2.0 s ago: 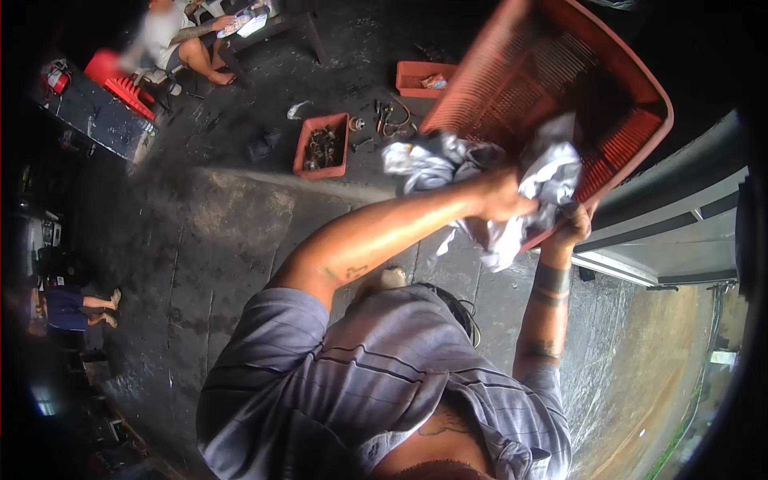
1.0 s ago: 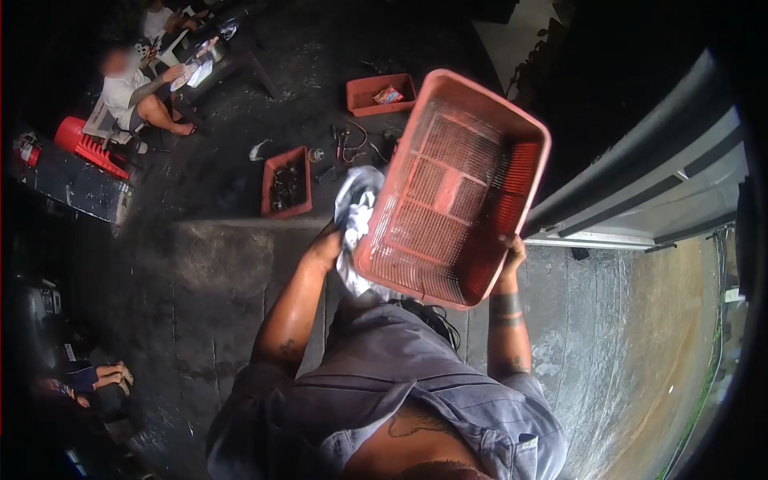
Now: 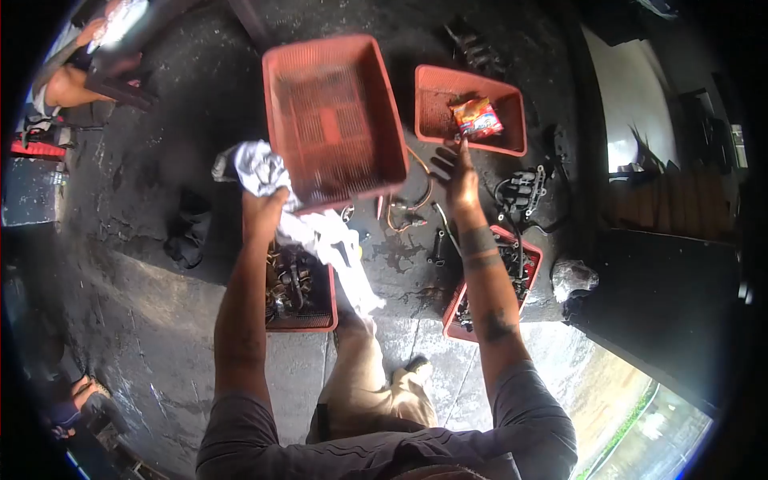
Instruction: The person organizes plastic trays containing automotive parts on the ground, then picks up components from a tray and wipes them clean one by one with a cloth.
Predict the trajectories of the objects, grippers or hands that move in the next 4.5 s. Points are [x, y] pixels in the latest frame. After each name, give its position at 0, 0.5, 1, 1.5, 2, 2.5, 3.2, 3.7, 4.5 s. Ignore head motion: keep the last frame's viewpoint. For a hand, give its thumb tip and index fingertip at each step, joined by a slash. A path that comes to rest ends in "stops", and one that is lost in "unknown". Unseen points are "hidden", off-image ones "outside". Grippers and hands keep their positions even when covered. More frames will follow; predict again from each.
shallow red plastic basket: [334, 120] [325, 106] stops
deep red plastic basket: [470, 110] [470, 110] [469, 100] [392, 29] [313, 51] [306, 125] [290, 120] [283, 122] [399, 39]
bundle of white rags: [294, 210] [297, 195] [281, 229] [281, 239] [294, 250] [279, 256] [267, 271] [283, 292] [250, 300]
red and yellow packet: [476, 118] [476, 118] [478, 102] [405, 39] [348, 115] hidden hidden hidden [327, 132]
left hand: [283, 187]/[278, 171] [268, 194]/[257, 185] [266, 253]/[255, 239] [272, 262]/[264, 246] [273, 273]/[266, 262] [274, 272]/[262, 257] [268, 285]/[254, 265] [277, 317]/[266, 299] [251, 318]/[228, 286]
right hand: [468, 141]/[446, 138] [482, 124]/[473, 132] [474, 139]/[468, 137] [424, 71]/[432, 66] [378, 75]/[381, 61] [348, 137]/[352, 120] [342, 147]/[324, 103] [299, 171]/[276, 133] [409, 101]/[482, 71]

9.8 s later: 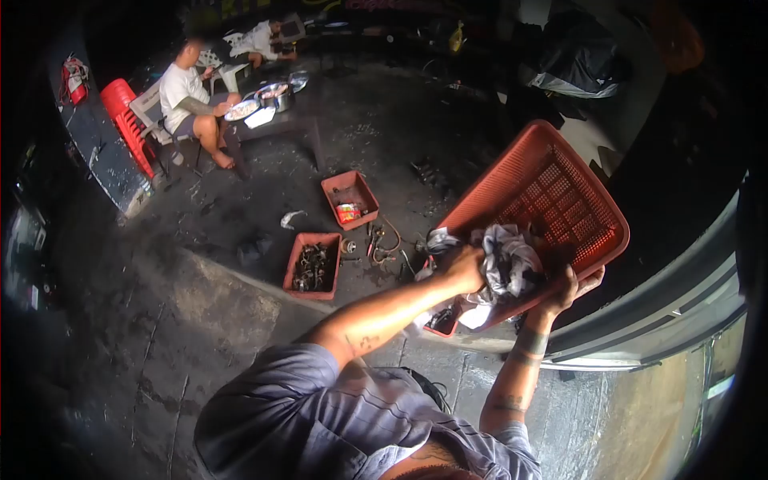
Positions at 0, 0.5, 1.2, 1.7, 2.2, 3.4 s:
deep red plastic basket: [534, 222] [517, 264] [535, 203] [534, 276] [504, 296] [445, 315]
bundle of white rags: [502, 264] [440, 195] [503, 278] [517, 252] [507, 241] [496, 202]
left hand: [484, 270]/[485, 255] [418, 166]/[427, 159] [495, 260]/[502, 235] [470, 244]/[476, 228] [470, 195]/[480, 191] [499, 151]/[512, 149]
right hand: [568, 267]/[596, 255] [557, 300]/[557, 284] [511, 268]/[512, 262] [510, 314]/[510, 307] [508, 313]/[507, 306] [485, 247]/[484, 240]

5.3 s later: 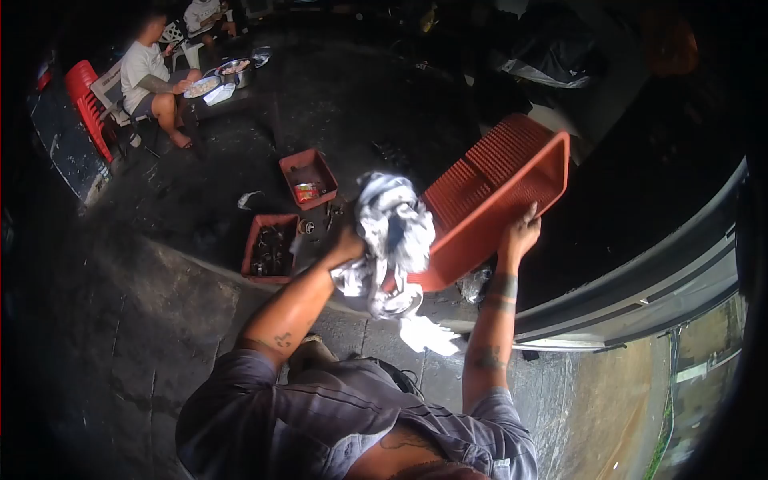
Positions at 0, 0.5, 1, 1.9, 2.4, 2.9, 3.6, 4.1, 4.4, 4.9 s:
deep red plastic basket: [492, 204] [487, 212] [399, 292] [327, 266] stops
bundle of white rags: [390, 246] [394, 256] [335, 301] [275, 339] [329, 281] [347, 286] [356, 209] [363, 225] stops
single white cloth: hidden hidden hidden hidden hidden hidden hidden [364, 266] [368, 251] [351, 256]
left hand: [373, 212]/[367, 199] [405, 255]/[404, 244] [364, 276]/[361, 262] [263, 343]/[254, 333] [321, 282]/[321, 266] [326, 262]/[331, 263] [363, 175]/[359, 165] [359, 267]/[363, 259] [362, 215]/[361, 216] [342, 277]/[341, 279]
right hand: [535, 203]/[526, 209] [496, 243]/[485, 241] [402, 277]/[393, 277] [350, 258]/[358, 263] [340, 273]/[342, 271] [364, 269]/[364, 264] [417, 284]/[428, 275] [408, 299]/[412, 284] [404, 293]/[410, 283] [389, 288]/[401, 273]

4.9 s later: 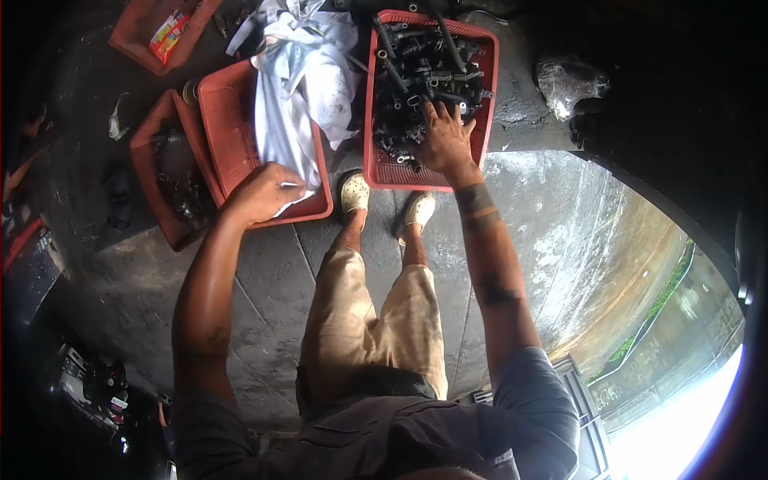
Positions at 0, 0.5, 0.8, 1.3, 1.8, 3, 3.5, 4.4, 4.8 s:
single white cloth: [294, 114] [310, 91] [260, 110] [369, 163] [259, 137] [383, 122] [422, 130] [386, 169] [389, 171]
dark metal engine part: hidden hidden [434, 112] [441, 135] [452, 176] hidden hidden [406, 217] [434, 184]
left hand: [297, 183]/[298, 184] [323, 138]/[309, 128] [249, 143]/[246, 120] [340, 221]/[312, 123] [224, 153]/[233, 140] [389, 202]/[362, 143] [404, 215]/[408, 163] [334, 159]/[371, 153] [323, 224]/[349, 166]
right hand: [411, 140]/[429, 96] [387, 127]/[421, 90] [408, 110]/[427, 93] [370, 182]/[388, 121] [413, 181]/[436, 155] [398, 204]/[399, 176] [417, 197]/[415, 184] [374, 240]/[375, 228] [424, 210]/[384, 215]

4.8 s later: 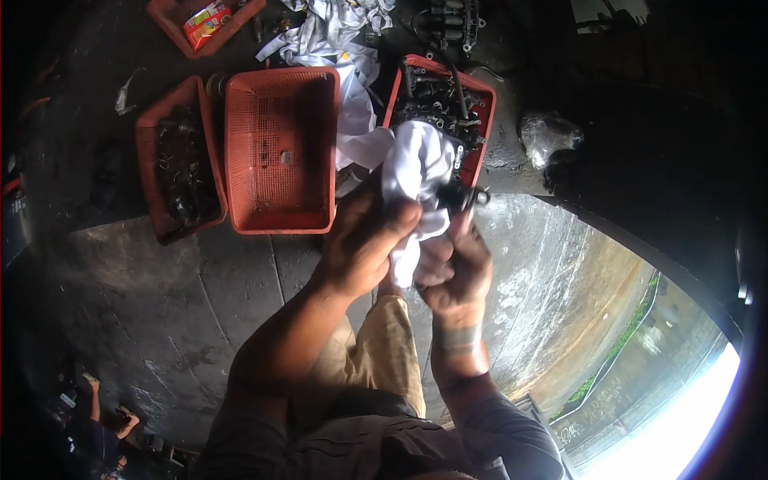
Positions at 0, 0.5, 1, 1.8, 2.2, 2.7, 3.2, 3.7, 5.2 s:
single white cloth: [416, 186] [407, 169] [343, 139] [343, 139] [343, 139] [355, 119] [462, 105] [451, 156] [615, 416]
dark metal engine part: [462, 196] [421, 206] [419, 175] [271, 142] stops
left hand: [416, 196]/[429, 162] [402, 153]/[392, 150] [380, 274]/[381, 259] [392, 404]/[408, 397] [383, 360]/[394, 349] [347, 148]/[347, 129] [361, 81]/[385, 73] [475, 166]/[474, 148] [590, 445]/[638, 406]
right hand: [467, 206]/[437, 207] [414, 215]/[401, 224] [417, 177]/[415, 176] [346, 161]/[349, 143] [399, 116]/[405, 105] [400, 126]/[405, 104] [456, 139]/[460, 128] [433, 214]/[449, 187] [626, 435]/[645, 400]

